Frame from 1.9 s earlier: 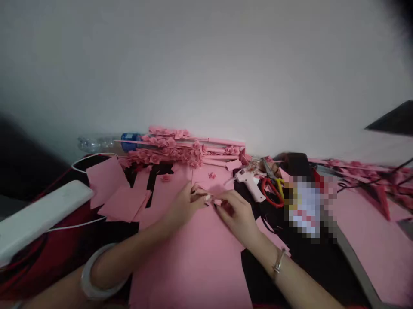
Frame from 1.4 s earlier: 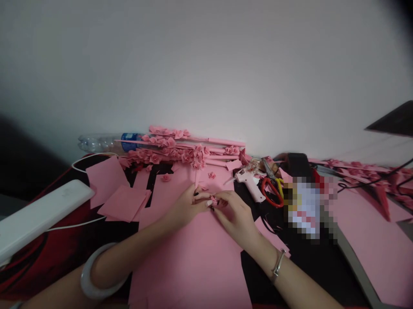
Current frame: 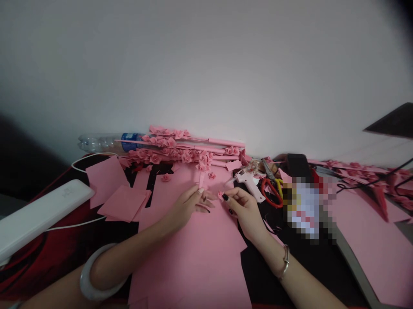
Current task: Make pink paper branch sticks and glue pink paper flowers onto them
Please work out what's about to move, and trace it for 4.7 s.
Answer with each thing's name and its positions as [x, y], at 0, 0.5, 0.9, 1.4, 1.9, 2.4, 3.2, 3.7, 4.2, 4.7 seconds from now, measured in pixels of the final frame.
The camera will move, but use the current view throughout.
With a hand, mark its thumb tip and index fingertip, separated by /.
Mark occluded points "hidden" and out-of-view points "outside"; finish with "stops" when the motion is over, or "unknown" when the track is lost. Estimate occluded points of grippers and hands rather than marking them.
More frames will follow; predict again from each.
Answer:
pink paper branch with flowers: [205, 164] [215, 167] [215, 174] [223, 179] [224, 180] [224, 181] [208, 169] [199, 162] [197, 164] [203, 166]
pink hot glue gun: [250, 182] [250, 182] [250, 182] [250, 182] [250, 182] [250, 182] [248, 179] [255, 173] [245, 182] [234, 192]
small pink paper flower: [221, 196] [224, 193] [222, 193] [220, 197] [220, 197] [220, 197] [209, 197] [206, 194] hidden hidden
left hand: [206, 188]/[209, 197] [212, 201]/[217, 199] [217, 204]/[217, 204] [222, 211]/[215, 217] [221, 214]/[214, 219] [220, 214]/[215, 220] [213, 196]/[208, 205] [206, 189]/[206, 200] [206, 193]/[209, 193] [209, 193]/[202, 198]
right hand: [224, 196]/[225, 197] [227, 195]/[227, 194] [228, 199]/[226, 195] [226, 201]/[224, 199] [226, 202]/[225, 203] [226, 202]/[225, 207] [247, 183]/[256, 172] [259, 180]/[256, 173] [238, 193]/[239, 199] [231, 199]/[229, 199]

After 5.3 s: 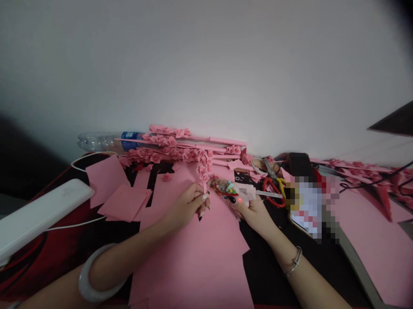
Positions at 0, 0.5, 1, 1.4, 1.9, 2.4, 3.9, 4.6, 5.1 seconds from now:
pink paper branch with flowers: [204, 165] [204, 165] [204, 165] [204, 164] [205, 163] [210, 165] [230, 164] [228, 165] [215, 169]
pink hot glue gun: [236, 191] [235, 191] [236, 191] [236, 191] [250, 177] [250, 176] [252, 182] stops
small pink paper flower: hidden hidden hidden hidden [207, 194] [209, 196] hidden [202, 186] [211, 196]
left hand: [211, 193]/[204, 198] [210, 192]/[204, 198] [211, 193]/[204, 199] [210, 194]/[204, 200] [210, 193]/[205, 198] [211, 196]/[207, 201] [154, 171]/[151, 166] [198, 188]/[197, 188] [213, 200]/[214, 199]
right hand: [232, 198]/[233, 204] [232, 200]/[237, 208] [233, 200]/[239, 210] [234, 200]/[236, 207] [250, 186]/[250, 174] [253, 185]/[254, 173] [223, 200]/[227, 212] [221, 201]/[225, 212] [215, 207]/[217, 217]

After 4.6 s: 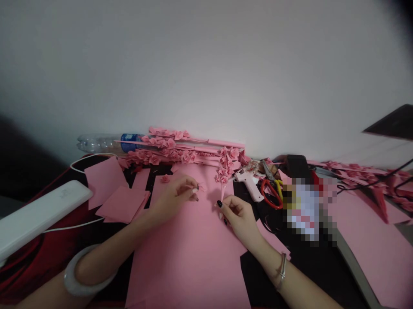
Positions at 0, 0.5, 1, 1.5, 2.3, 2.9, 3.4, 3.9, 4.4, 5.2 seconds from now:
pink paper branch with flowers: [226, 167] [214, 171] [195, 170] [196, 173] [199, 175] [202, 176] [205, 176] [207, 181] stops
small pink paper flower: [201, 188] [209, 197] [207, 197] [213, 202] stops
left hand: [196, 190]/[195, 190] [211, 202]/[212, 201] [211, 199]/[210, 205] [215, 204]/[215, 209] [216, 205]/[215, 212] [214, 205]/[213, 213] [214, 204]/[211, 214] [214, 206]/[212, 219] [214, 211]/[212, 222] [214, 213]/[213, 225]
right hand: [218, 202]/[223, 214] [213, 208]/[215, 219] [216, 208]/[215, 215] [217, 208]/[216, 205] [219, 207]/[217, 204] [219, 208]/[216, 205] [219, 205]/[220, 207] [222, 205]/[219, 203] [220, 206]/[217, 205] [219, 206]/[218, 211]

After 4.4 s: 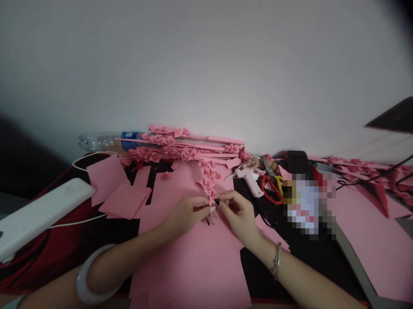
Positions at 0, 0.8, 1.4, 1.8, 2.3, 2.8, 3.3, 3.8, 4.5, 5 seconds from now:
pink paper branch with flowers: [208, 179] [209, 179] [210, 180] [209, 176] [201, 156] [205, 156] [215, 167] [224, 177] [221, 178] [215, 174]
small pink paper flower: [213, 197] [213, 198] [213, 198] [213, 196] [201, 171] [202, 174] [209, 181] [217, 194] [216, 193] [213, 187]
left hand: [214, 206]/[213, 218] [214, 208]/[213, 220] [214, 209]/[212, 220] [214, 206]/[211, 216] [201, 187]/[204, 189] [200, 188]/[203, 195] [204, 192]/[204, 202] [210, 208]/[208, 218] [209, 209]/[207, 223] [209, 201]/[208, 210]
right hand: [220, 201]/[217, 201] [219, 202]/[218, 206] [219, 202]/[219, 207] [221, 201]/[219, 197] [233, 192]/[230, 189] [233, 190]/[229, 190] [228, 194]/[228, 191] [226, 199]/[223, 198] [224, 199]/[220, 198] [229, 195]/[226, 190]

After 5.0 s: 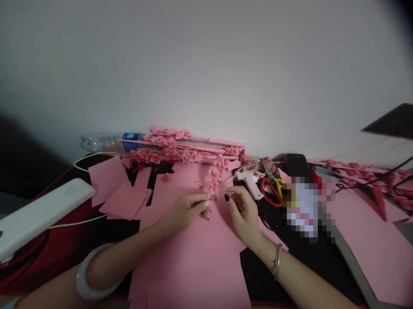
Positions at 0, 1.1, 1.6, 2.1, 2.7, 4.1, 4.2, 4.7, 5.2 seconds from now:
pink paper branch with flowers: [216, 176] [225, 176] [226, 182] [222, 202] [216, 194] [203, 201] [201, 201] [200, 210] [202, 212]
small pink paper flower: [213, 189] [219, 196] [217, 200] [207, 207] [201, 189] [193, 188] [191, 188] [192, 194] [195, 196]
left hand: [209, 202]/[208, 212] [215, 209]/[209, 223] [207, 215]/[192, 227] [195, 213]/[174, 215] [190, 174]/[184, 194] [191, 173]/[192, 180] [189, 172]/[189, 181] [193, 174]/[192, 187] [195, 177]/[194, 188]
right hand: [229, 197]/[226, 192] [216, 205]/[219, 211] [243, 194]/[230, 205] unknown

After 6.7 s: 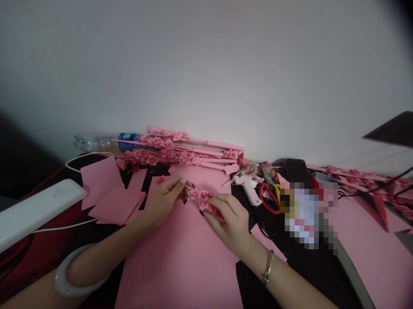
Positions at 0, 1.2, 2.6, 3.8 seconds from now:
pink paper branch with flowers: [201, 197] [220, 176] [218, 163] [186, 157]
small pink paper flower: [194, 194] [205, 183] [205, 177] [170, 157]
small pink paper flower: [205, 205] [213, 196] [206, 197] [208, 196]
left hand: [189, 180]/[191, 188] [194, 189]/[193, 187] [195, 190]/[195, 182] [156, 157]/[160, 155]
right hand: [208, 209]/[206, 203] [216, 203]/[215, 197] [213, 203]/[208, 199] [227, 196]/[222, 202]

